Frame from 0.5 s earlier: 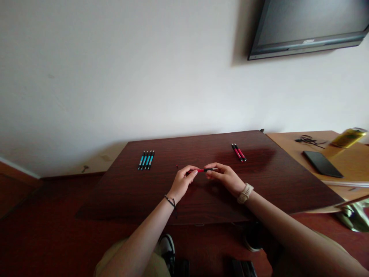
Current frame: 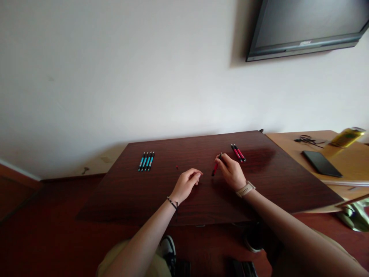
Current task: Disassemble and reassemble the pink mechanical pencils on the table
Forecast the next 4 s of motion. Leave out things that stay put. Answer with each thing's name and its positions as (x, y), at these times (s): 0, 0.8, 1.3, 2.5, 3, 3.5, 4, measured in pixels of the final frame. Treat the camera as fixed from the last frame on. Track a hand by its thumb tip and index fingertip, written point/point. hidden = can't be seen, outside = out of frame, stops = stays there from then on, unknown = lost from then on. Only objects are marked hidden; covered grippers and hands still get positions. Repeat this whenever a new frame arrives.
left hand: (200, 174)/(203, 176) (178, 170)/(178, 164) (177, 169)/(180, 170) (199, 166)/(198, 166) stops
right hand: (217, 160)/(218, 164) (212, 168)/(213, 171) (211, 166)/(213, 169) (214, 157)/(211, 159) stops

